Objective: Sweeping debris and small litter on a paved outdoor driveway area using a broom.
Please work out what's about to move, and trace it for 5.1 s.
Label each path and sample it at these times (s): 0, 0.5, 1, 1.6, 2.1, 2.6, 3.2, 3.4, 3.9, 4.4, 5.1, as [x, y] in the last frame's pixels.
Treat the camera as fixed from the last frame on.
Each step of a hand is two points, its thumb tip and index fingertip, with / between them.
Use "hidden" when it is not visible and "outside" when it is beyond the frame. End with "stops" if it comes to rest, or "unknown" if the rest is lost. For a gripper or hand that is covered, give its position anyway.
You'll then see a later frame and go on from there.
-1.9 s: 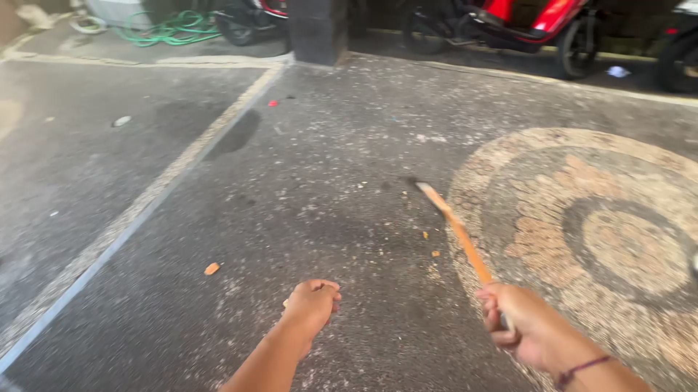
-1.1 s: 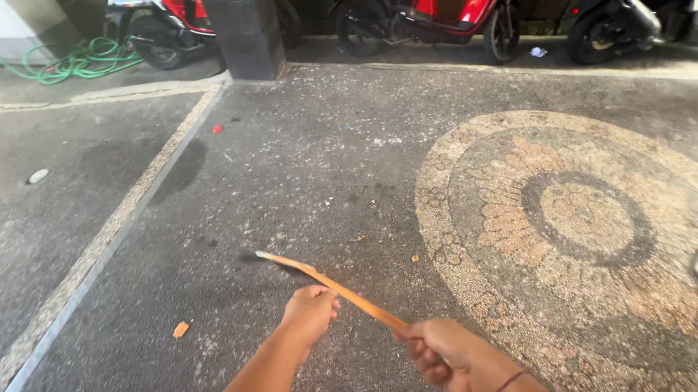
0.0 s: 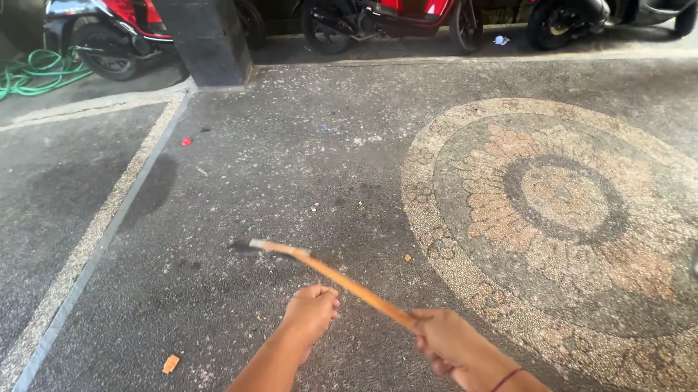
orange-handled broom: [336, 277] [508, 252] [362, 252] [478, 224] [363, 224] [516, 205] [334, 214] [411, 184] [407, 209] [362, 185] [362, 229]
left hand: [333, 293]/[339, 302] [348, 283]/[353, 289] [364, 261]/[370, 267] [354, 256]/[360, 261] [351, 248]/[356, 253] [352, 243]/[360, 247] [338, 227]/[342, 237] [335, 224]/[342, 230] [332, 219]/[337, 226] stops
right hand: [416, 327]/[406, 317] [524, 300]/[515, 301] [445, 307]/[431, 292] [506, 262]/[495, 268] [435, 266]/[421, 262] [531, 238]/[525, 243] [401, 245]/[392, 245] [455, 225]/[447, 228] [433, 242]/[427, 249] [417, 225]/[407, 224] [377, 284]/[377, 288]

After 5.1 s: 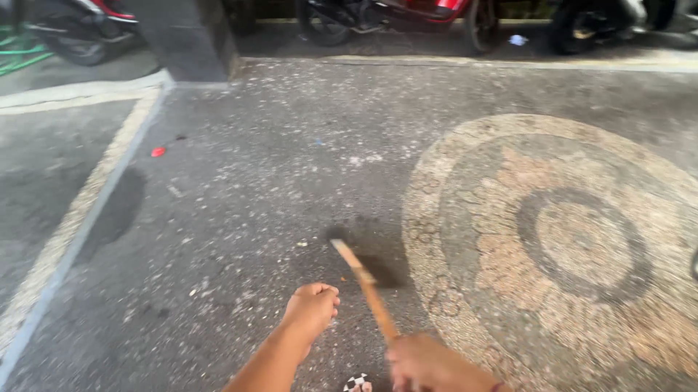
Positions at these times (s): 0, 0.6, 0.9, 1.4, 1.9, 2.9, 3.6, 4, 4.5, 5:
orange-handled broom: [372, 296] [442, 213] [475, 220] [342, 240] [420, 220] [402, 203] [362, 228] [379, 195] [421, 208] [315, 180]
left hand: [335, 290]/[339, 300] [395, 269]/[400, 277] [414, 249]/[416, 265] [405, 261]/[412, 270] [420, 253]/[431, 267] [420, 243]/[427, 245] [355, 258]/[358, 265] [383, 237]/[379, 242] [403, 241]/[403, 243] [332, 212]/[327, 216]
right hand: [391, 370]/[391, 375] [454, 267]/[451, 273] [460, 260]/[458, 259] [417, 308]/[411, 312] [415, 265]/[402, 281] [408, 245]/[403, 260] [424, 240]/[411, 240] [434, 227]/[423, 227] [455, 213]/[443, 214] [454, 178]/[440, 180]

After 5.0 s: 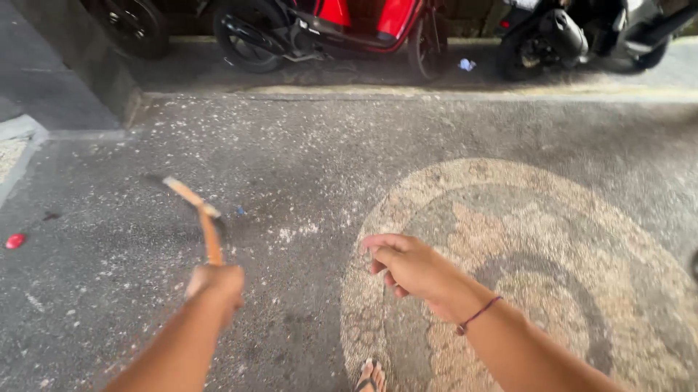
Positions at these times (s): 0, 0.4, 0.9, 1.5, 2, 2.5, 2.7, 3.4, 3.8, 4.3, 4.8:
orange-handled broom: [208, 231] [327, 210] [196, 199] [332, 139] [205, 157] [249, 118] [272, 117] [158, 114] [229, 102] [184, 119] [151, 82]
left hand: [232, 275]/[227, 277] [315, 259]/[321, 260] [209, 235]/[212, 243] [307, 181]/[313, 189] [218, 188]/[226, 194] [248, 149]/[255, 150] [262, 142]/[264, 141] [183, 136]/[181, 146] [230, 125]/[236, 130] [191, 141]/[197, 149] [178, 104]/[181, 113]
right hand: [378, 251]/[364, 246] [381, 218]/[367, 216] [379, 179]/[365, 176] [340, 118]/[326, 122] [312, 108]/[301, 115] [279, 89]/[271, 98] [274, 86]/[266, 94] [264, 62]/[258, 70] [256, 57]/[250, 65] [242, 53]/[234, 62] [213, 46]/[207, 55]

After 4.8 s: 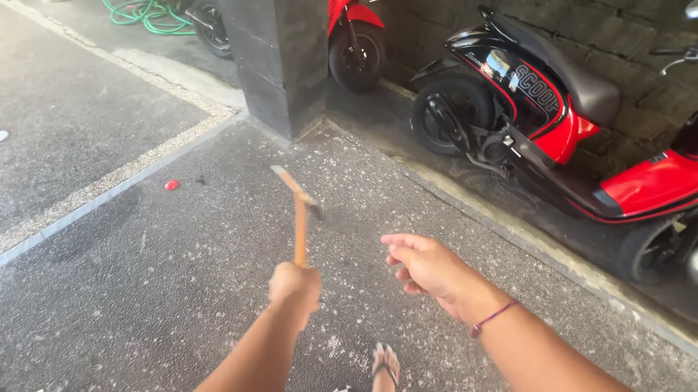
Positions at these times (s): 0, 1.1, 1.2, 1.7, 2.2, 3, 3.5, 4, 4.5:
orange-handled broom: [300, 223] [273, 171] [299, 165] [348, 159] [285, 137] [276, 144] [324, 82] [275, 105] [265, 73]
left hand: [306, 273]/[303, 280] [292, 209]/[289, 219] [312, 199]/[312, 208] [339, 193]/[343, 198] [300, 169]/[296, 179] [267, 173]/[265, 184] [323, 111]/[322, 120] [284, 126]/[287, 136] [309, 83]/[315, 93]
right hand: [394, 253]/[382, 245] [403, 150]/[389, 155] [400, 144]/[386, 146] [409, 121]/[394, 125] [393, 111]/[379, 118] [363, 83]/[352, 90] [359, 69]/[347, 77] [347, 67]/[336, 76] [315, 55]/[311, 69]

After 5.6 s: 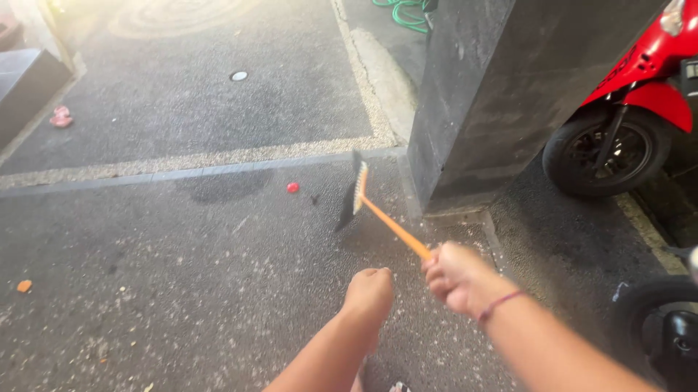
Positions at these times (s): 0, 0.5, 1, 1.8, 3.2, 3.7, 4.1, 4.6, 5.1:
orange-handled broom: [387, 222] [396, 212] [367, 139] [334, 109] [299, 280] [336, 176] [306, 168] [320, 250] [324, 137]
left hand: [385, 274]/[391, 279] [397, 248]/[402, 252] [374, 206]/[381, 212] [357, 159]/[363, 163] [349, 226]/[358, 225] [358, 189]/[364, 189] [341, 192]/[346, 189] [331, 204]/[336, 200] [345, 167]/[350, 164]
right hand: [437, 258]/[425, 259] [428, 266]/[420, 268] [399, 188]/[392, 192] [375, 139]/[374, 143] [365, 226]/[355, 232] [386, 146]/[381, 149] [362, 150]/[357, 155] [384, 183]/[375, 191] [383, 124]/[376, 127]

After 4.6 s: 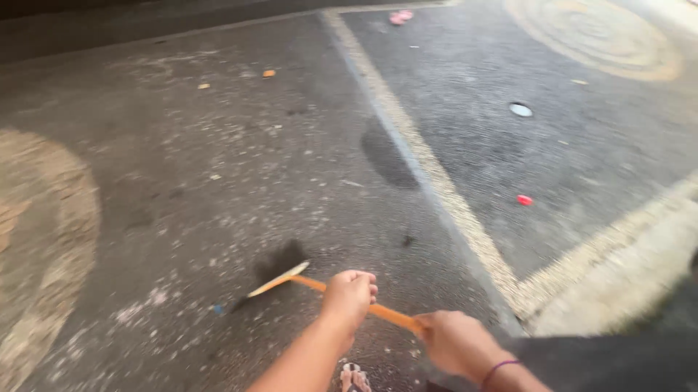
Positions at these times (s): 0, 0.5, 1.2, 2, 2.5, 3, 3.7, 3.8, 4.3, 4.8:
orange-handled broom: [318, 286] [438, 235] [509, 265] [303, 297] [378, 221] [216, 294] [293, 185] [239, 204] [293, 189] [281, 149]
left hand: [367, 278]/[377, 281] [408, 275]/[419, 279] [408, 292]/[420, 296] [278, 290]/[279, 291] [299, 277]/[308, 282] [267, 257]/[273, 264] [257, 219]/[254, 218] [250, 218]/[247, 218] [226, 216]/[230, 226] [225, 197]/[226, 209]
right hand: [425, 333]/[415, 323] [497, 302]/[492, 293] [543, 330]/[548, 332] [389, 316]/[375, 305] [436, 264]/[431, 257] [318, 303]/[308, 293] [358, 223]/[353, 221] [324, 230]/[317, 227] [362, 210]/[351, 207] [341, 181]/[338, 182]

